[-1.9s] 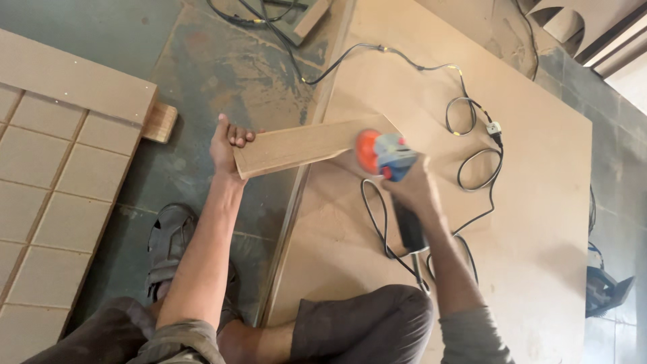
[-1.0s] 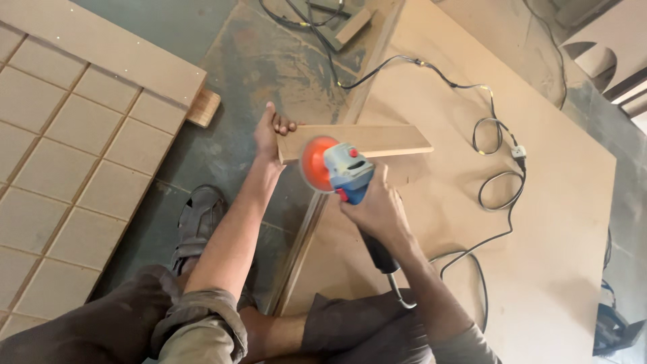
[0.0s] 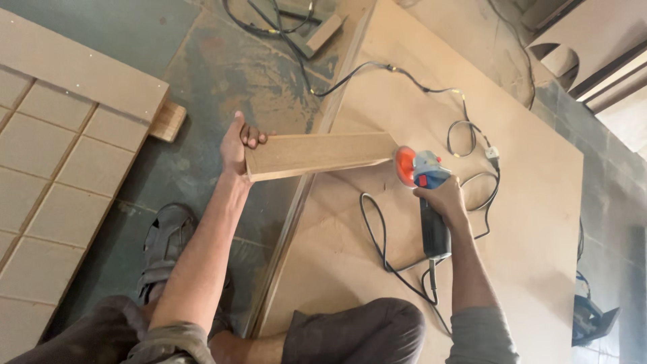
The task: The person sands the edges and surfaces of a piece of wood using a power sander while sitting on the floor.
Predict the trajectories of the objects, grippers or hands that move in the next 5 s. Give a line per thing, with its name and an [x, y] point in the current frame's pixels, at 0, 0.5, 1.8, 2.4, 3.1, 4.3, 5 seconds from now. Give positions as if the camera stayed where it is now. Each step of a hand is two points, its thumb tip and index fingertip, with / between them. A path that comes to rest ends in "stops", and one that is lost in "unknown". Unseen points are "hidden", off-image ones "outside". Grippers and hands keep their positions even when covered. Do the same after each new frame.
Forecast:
corded power sander with orange disc: [430, 174] [362, 183] [435, 170] [347, 184] [375, 177] [324, 191] [398, 175]
right hand: [416, 193]/[432, 186] [350, 206]/[381, 183] [420, 190]/[436, 184] [338, 210]/[366, 179] [363, 200]/[395, 176] [316, 217]/[346, 179] [386, 199]/[418, 175]

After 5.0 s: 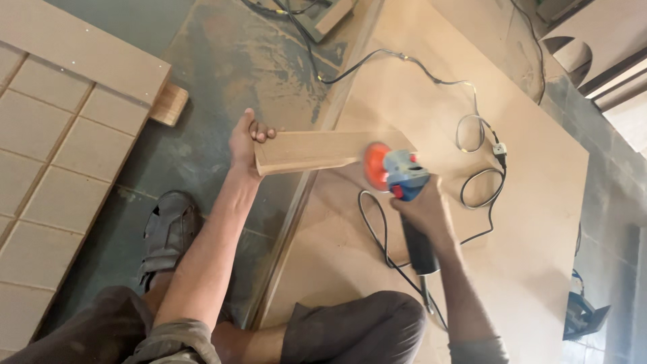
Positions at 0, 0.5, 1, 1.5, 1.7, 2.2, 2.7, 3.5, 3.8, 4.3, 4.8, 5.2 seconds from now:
corded power sander with orange disc: [406, 176] [447, 175] [349, 186] [341, 184] [379, 178] [442, 175] [369, 181] [380, 178] [418, 170] [426, 172] [337, 178] [352, 181]
left hand: [248, 110]/[252, 133] [249, 109]/[251, 131] [253, 101]/[256, 124] [256, 104]/[256, 127] [254, 106]/[255, 129] [253, 107]/[253, 130] [255, 101]/[257, 124] [253, 105]/[257, 127] [252, 100]/[254, 124] [255, 96]/[256, 118] [262, 95]/[263, 120] [258, 100]/[260, 125]
right hand: [392, 200]/[426, 177] [431, 194]/[461, 184] [336, 213]/[369, 177] [333, 212]/[365, 179] [366, 202]/[398, 176] [426, 194]/[461, 185] [356, 206]/[387, 179] [368, 202]/[400, 178] [403, 192]/[436, 177] [411, 191]/[438, 179] [326, 205]/[357, 168] [341, 210]/[373, 172]

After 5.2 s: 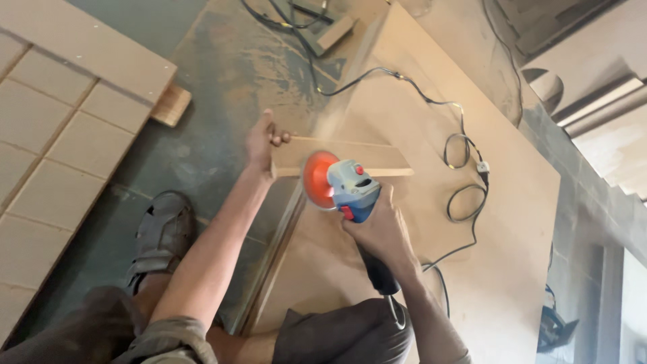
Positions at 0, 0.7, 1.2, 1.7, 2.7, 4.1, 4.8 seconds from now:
narrow wooden plank: [342, 157] [339, 160] [342, 158] [343, 159] [338, 168] [347, 164] [350, 167]
corded power sander with orange disc: [357, 192] [439, 190] [373, 197] [348, 197] [452, 205] [346, 211] [367, 208]
left hand: [267, 109]/[269, 133] [266, 115]/[264, 135] [271, 109]/[271, 131] [269, 112]/[269, 133] [260, 119]/[257, 143] [269, 119]/[273, 146] [273, 125]/[273, 147]
right hand: [345, 219]/[377, 184] [424, 207]/[435, 198] [357, 221]/[390, 197] [338, 225]/[371, 190] [434, 219]/[446, 212] [332, 233]/[363, 193] [355, 231]/[388, 197]

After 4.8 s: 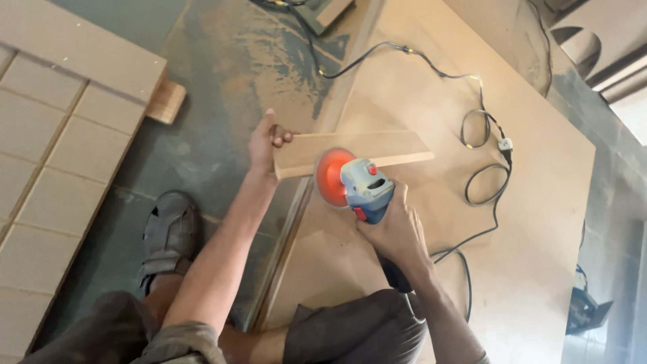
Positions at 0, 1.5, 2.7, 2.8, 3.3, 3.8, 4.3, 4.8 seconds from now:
narrow wooden plank: [352, 151] [352, 149] [347, 153] [349, 153] [345, 167] [344, 164] [350, 163] [353, 154]
corded power sander with orange disc: [369, 193] [374, 192] [460, 177] [469, 178] [519, 227] [509, 227] [476, 225] [376, 208]
left hand: [269, 110]/[270, 134] [273, 107]/[271, 129] [266, 109]/[261, 131] [263, 111]/[261, 134] [276, 137]/[283, 129] [278, 159]/[284, 145] [276, 132]/[279, 145] [255, 115]/[265, 143]
right hand: [358, 218]/[391, 181] [362, 215]/[394, 186] [443, 196]/[465, 185] [451, 196]/[468, 189] [489, 237]/[522, 230] [478, 239]/[516, 231] [447, 244]/[486, 228] [357, 234]/[392, 191]

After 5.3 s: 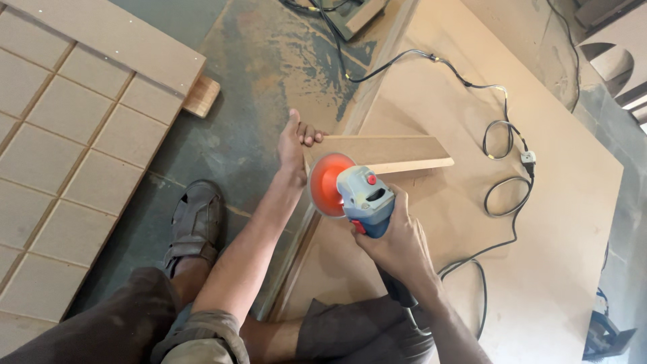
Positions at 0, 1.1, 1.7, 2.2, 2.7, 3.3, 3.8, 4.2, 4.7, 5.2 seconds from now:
narrow wooden plank: [378, 153] [373, 156] [386, 131] [414, 152] [413, 156] [435, 138] [445, 141] [435, 145] [432, 143] [428, 139]
corded power sander with orange disc: [368, 203] [473, 185] [510, 212] [542, 250] [561, 272] [517, 281] [486, 271] [492, 269] [483, 271] [480, 265]
left hand: [291, 109]/[297, 137] [292, 109]/[290, 136] [333, 150]/[328, 141] [402, 205]/[394, 197] [383, 183]/[409, 187] [423, 141]/[450, 161] [446, 169]/[464, 180] [435, 173]/[455, 182] [436, 175]/[454, 181] [429, 176]/[449, 182]
right hand: [355, 229]/[388, 186] [455, 202]/[490, 191] [487, 221]/[514, 214] [509, 262]/[542, 252] [519, 280]/[558, 274] [478, 290]/[530, 284] [457, 280]/[514, 264] [463, 282]/[518, 270] [453, 280]/[508, 269] [453, 278]/[505, 264]

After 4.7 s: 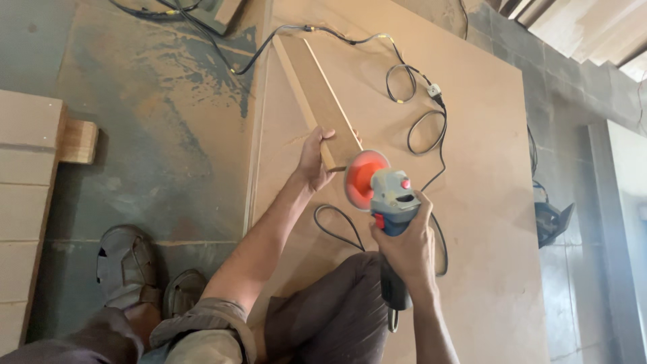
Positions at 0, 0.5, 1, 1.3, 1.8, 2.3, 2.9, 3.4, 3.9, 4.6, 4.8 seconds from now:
narrow wooden plank: [316, 101] [313, 99] [314, 102] [315, 100] [314, 105] [311, 101] [312, 105] [307, 101] [308, 104] stops
corded power sander with orange disc: [394, 202] [392, 198] [397, 200] [377, 203] [411, 201] [377, 204] [412, 199] [378, 204] [400, 201] [375, 204] [389, 200]
right hand: [372, 222]/[415, 192] [373, 219]/[412, 189] [375, 221]/[417, 193] [359, 222]/[397, 190] [388, 217]/[427, 196] [359, 226]/[396, 191] [391, 218]/[429, 197] [359, 225]/[395, 191] [380, 223]/[418, 198] [358, 227]/[393, 191] [370, 222]/[408, 195]

